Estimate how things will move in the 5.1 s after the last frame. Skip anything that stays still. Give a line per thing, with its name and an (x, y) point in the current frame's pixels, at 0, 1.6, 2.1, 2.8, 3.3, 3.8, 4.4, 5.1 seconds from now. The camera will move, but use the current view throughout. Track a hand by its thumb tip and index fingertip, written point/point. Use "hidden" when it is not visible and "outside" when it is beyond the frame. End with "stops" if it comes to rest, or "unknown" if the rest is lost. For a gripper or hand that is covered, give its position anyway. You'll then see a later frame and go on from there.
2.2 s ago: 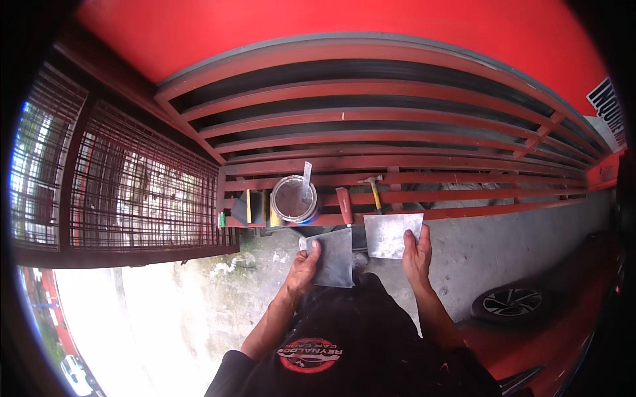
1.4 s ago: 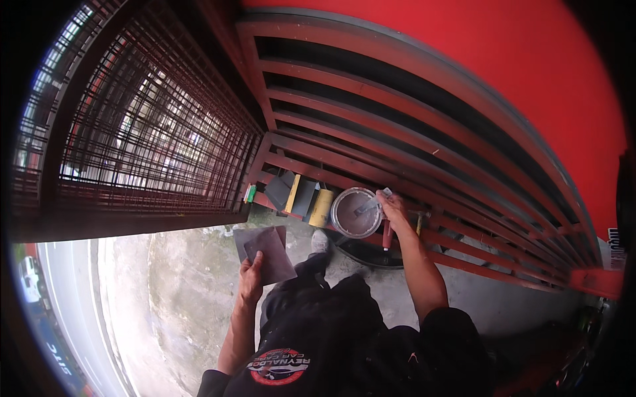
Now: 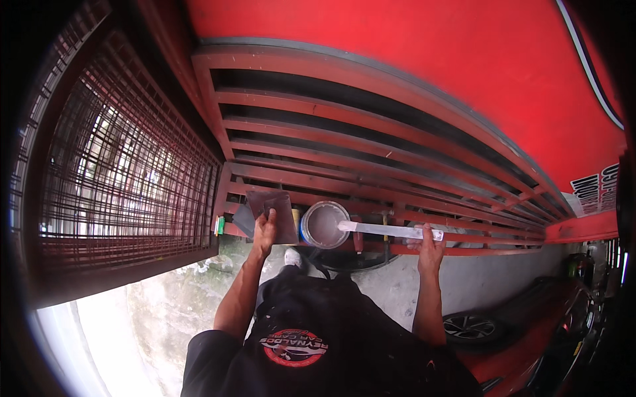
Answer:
dark metal mixing plate: (281, 219) (308, 229) (294, 229) (298, 284) (371, 242) (398, 272) (404, 279) (405, 280)
light metal spreader plate: (262, 202) (297, 197) (285, 200) (284, 263) (366, 207) (395, 230) (396, 239) (400, 242)
long metal stirring stick: (391, 231) (381, 254) (405, 218) (343, 209) stops
red hardener tube: (358, 238) (358, 238) (358, 238) (355, 230) (442, 249) (437, 269) (435, 270) (432, 270)
left hand: (273, 211)/(280, 213) (299, 211)/(308, 211) (282, 215)/(289, 214) (283, 278)/(288, 278) (360, 228)/(366, 228) (390, 258)/(396, 253) (399, 268)/(405, 265) (401, 270)/(405, 267)
right hand: (430, 224)/(417, 227) (442, 272)/(428, 253) (462, 217)/(449, 216) (350, 241)/(360, 231) (435, 255)/(427, 249) (428, 275)/(424, 267) (427, 273)/(422, 268) (422, 272)/(417, 267)

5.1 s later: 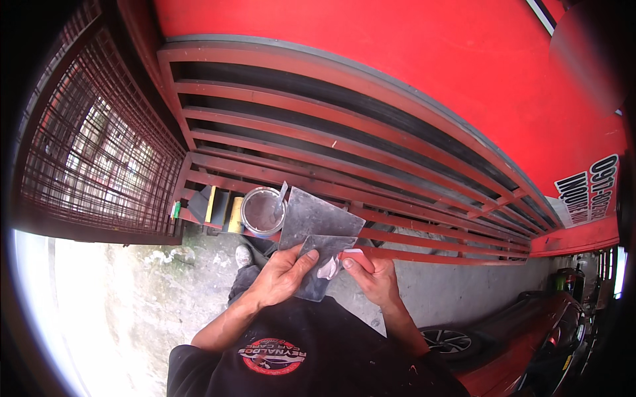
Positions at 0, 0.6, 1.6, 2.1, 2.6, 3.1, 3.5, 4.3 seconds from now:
dark metal mixing plate: (322, 267) (279, 247) (250, 317) (154, 393) outside outside outside outside
light metal spreader plate: (317, 222) (272, 210) (232, 278) (171, 359) outside outside outside outside
red hardener tube: (357, 260) (364, 246) (317, 236) (317, 236) hidden hidden hidden hidden
left hand: (313, 253)/(326, 253) (263, 233)/(272, 230) (235, 306)/(237, 287) (148, 395)/(146, 388) outside outside outside outside
right hand: (346, 262)/(343, 256) (363, 239)/(364, 233) (259, 253)/(244, 257) (177, 360)/(165, 348) outside outside outside outside

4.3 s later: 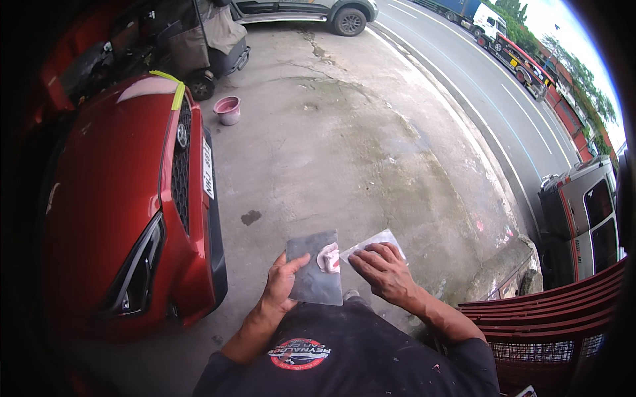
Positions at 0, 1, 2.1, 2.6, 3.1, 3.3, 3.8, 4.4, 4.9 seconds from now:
dark metal mixing plate: (314, 268) (279, 247) (276, 248) (281, 247) (246, 228) (274, 245) (279, 249) (283, 249) (251, 224)
light metal spreader plate: (375, 248) (314, 224) (310, 241) (314, 224) (319, 222) (334, 222) (330, 220) (313, 222) (329, 216)
left hand: (305, 254)/(310, 243) (274, 239)/(283, 232) (268, 241)/(270, 229) (271, 237)/(278, 230) (229, 218)/(231, 205) (263, 234)/(269, 222) (272, 241)/(277, 231) (278, 238)/(282, 231) (236, 217)/(233, 204)
right hand: (371, 273)/(356, 259) (332, 249)/(310, 227) (330, 263)/(307, 241) (331, 248)/(310, 225) (320, 251)/(308, 232) (328, 248)/(313, 230) (323, 251)/(300, 244) (328, 251)/(303, 226) (341, 236)/(323, 218)

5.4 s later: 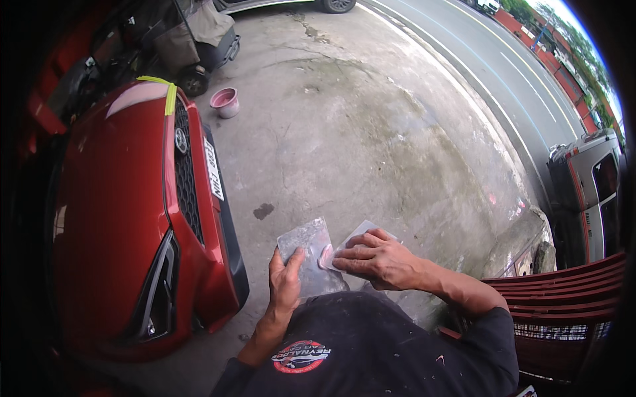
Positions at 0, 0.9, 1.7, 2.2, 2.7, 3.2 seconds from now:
dark metal mixing plate: (311, 260) (316, 260) (305, 259) (304, 226) (273, 101) (234, 48)
light metal spreader plate: (362, 241) (334, 251) (375, 233) (340, 219) (315, 102) (254, 59)
left hand: (299, 250)/(302, 237) (313, 250)/(309, 233) (294, 251)/(296, 236) (295, 216)/(297, 209) (265, 95)/(267, 95) (233, 47)/(229, 50)
right hand: (372, 269)/(340, 260) (352, 270)/(331, 247) (375, 258)/(357, 243) (358, 237)/(332, 219) (325, 113)/(309, 102) (263, 62)/(251, 59)

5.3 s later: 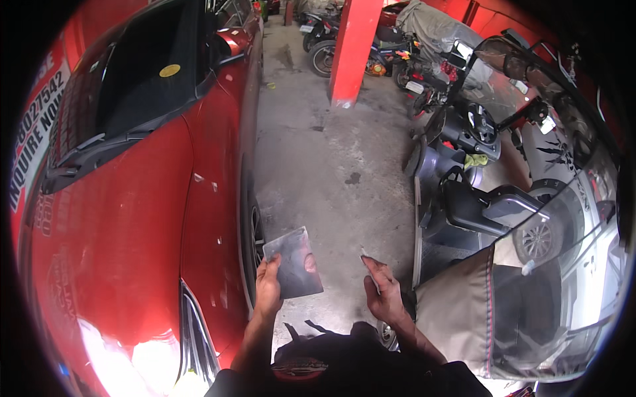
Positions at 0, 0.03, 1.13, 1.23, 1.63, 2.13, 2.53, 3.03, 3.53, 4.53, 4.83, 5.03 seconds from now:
dark metal mixing plate: (293, 264) (297, 255) (314, 78) (312, 74) (299, 50) (293, 33) (290, 27) (282, 25) (273, 19) (267, 21) stops
light metal spreader plate: (371, 270) (370, 260) (339, 74) (328, 65) (319, 52) (300, 36) (295, 24) (288, 21) (278, 17) (274, 18) (273, 17) (278, 19)
left hand: (275, 258)/(284, 252) (280, 250)/(289, 246) (313, 75)/(312, 76) (309, 70)/(309, 71) (298, 47)/(296, 49) (293, 32)/(292, 33) (288, 25)/(287, 27) (280, 23)/(278, 25) (270, 17)/(269, 20) (266, 20)/(263, 21) stops
right hand: (370, 279)/(366, 260) (370, 271)/(364, 251) (342, 83)/(332, 73) (331, 72)/(323, 63) (318, 58)/(312, 52) (303, 40)/(298, 35) (300, 27)/(297, 22) (291, 23)/(287, 19) (281, 19)/(277, 15) (277, 19)/(272, 17) stops

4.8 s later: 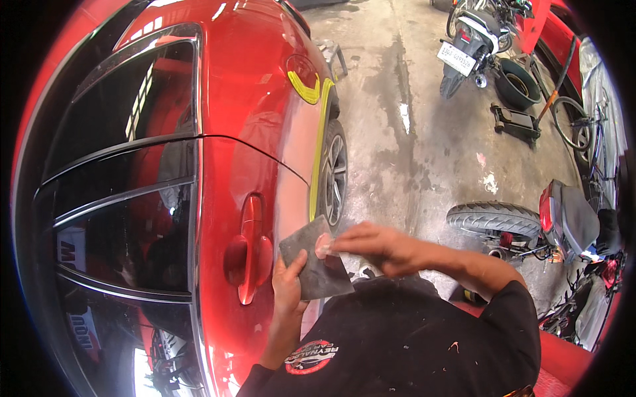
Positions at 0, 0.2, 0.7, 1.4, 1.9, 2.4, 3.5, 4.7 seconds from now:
dark metal mixing plate: (315, 261) (306, 265) (289, 265) (323, 270) (336, 271) (314, 245) (334, 271) (315, 260)
light metal spreader plate: (353, 239) (386, 223) (350, 258) (371, 264) (362, 236) (361, 282) (347, 249) (385, 269)
left hand: (302, 254)/(299, 238) (293, 256)/(292, 240) (280, 265)/(258, 251) (315, 262)/(307, 244) (321, 264)/(313, 244) (311, 250)/(312, 233) (315, 263)/(322, 247) (303, 254)/(297, 235)
right hand: (369, 267)/(336, 254) (375, 263)/(353, 251) (363, 286)/(338, 278) (376, 288)/(349, 267) (375, 267)/(357, 253) (376, 304)/(358, 299) (370, 270)/(343, 259) (403, 279)/(377, 274)

